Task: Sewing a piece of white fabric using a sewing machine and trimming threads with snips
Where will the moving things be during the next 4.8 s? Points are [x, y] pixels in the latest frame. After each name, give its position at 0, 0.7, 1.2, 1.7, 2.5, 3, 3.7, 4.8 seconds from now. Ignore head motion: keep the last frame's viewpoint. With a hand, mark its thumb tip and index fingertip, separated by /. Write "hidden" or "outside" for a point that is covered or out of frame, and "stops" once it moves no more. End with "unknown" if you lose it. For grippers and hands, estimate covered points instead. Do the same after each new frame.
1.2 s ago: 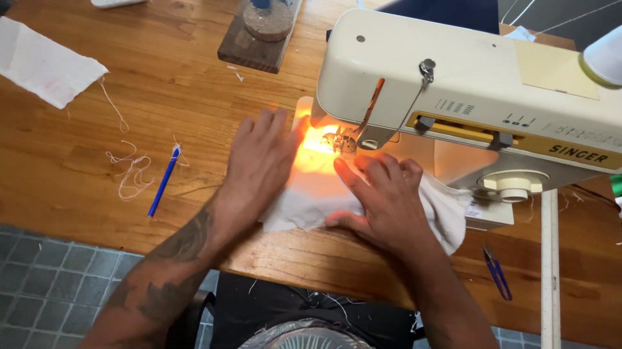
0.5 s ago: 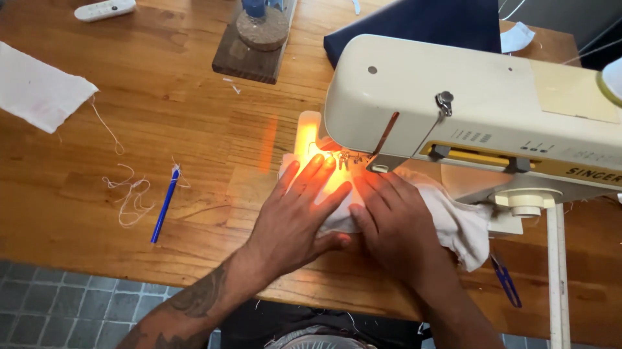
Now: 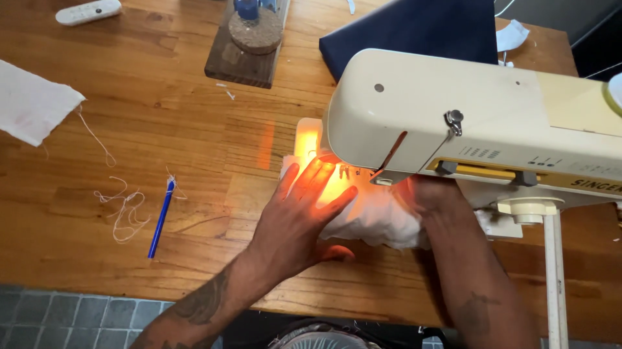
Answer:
white fabric piece: [371, 211] [372, 214] [357, 205] [361, 210] stops
left hand: [347, 259]/[355, 187] [346, 262]/[351, 191] [332, 215]/[336, 181] [326, 213]/[327, 174] [321, 210]/[326, 171] [320, 210]/[326, 171] [320, 203]/[326, 162] [322, 67]/[383, 82]
right hand: [383, 188]/[394, 178] [398, 202]/[401, 198] [375, 204]/[378, 203] [368, 221]/[374, 195] [368, 217]/[373, 185] [369, 216]/[374, 185] [369, 209]/[373, 180] [373, 214]/[374, 185]

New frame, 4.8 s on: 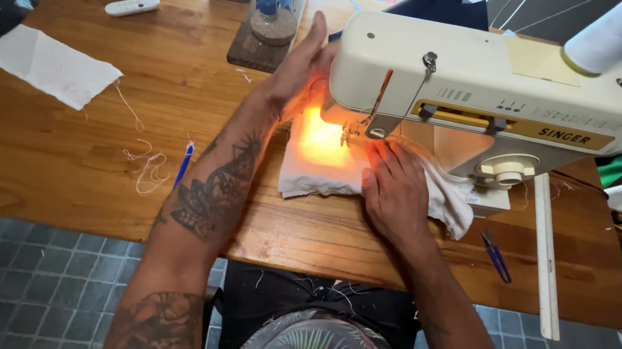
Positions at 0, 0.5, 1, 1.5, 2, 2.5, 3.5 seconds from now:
white fabric piece: [356, 171] [358, 173] [377, 177] [372, 183] [342, 220] [352, 221] [346, 225]
left hand: [321, 17]/[375, 47] [334, 146]/[335, 122] [339, 164]/[338, 127] [328, 186]/[328, 142] [310, 231]/[303, 217] [361, 115]/[363, 101] [320, 123]/[319, 127]
right hand: [367, 171]/[369, 147] [375, 167]/[374, 141] outside/[619, 70] [596, 172]/[594, 163] [353, 239]/[350, 232] [338, 252]/[333, 245] [346, 259]/[338, 252]

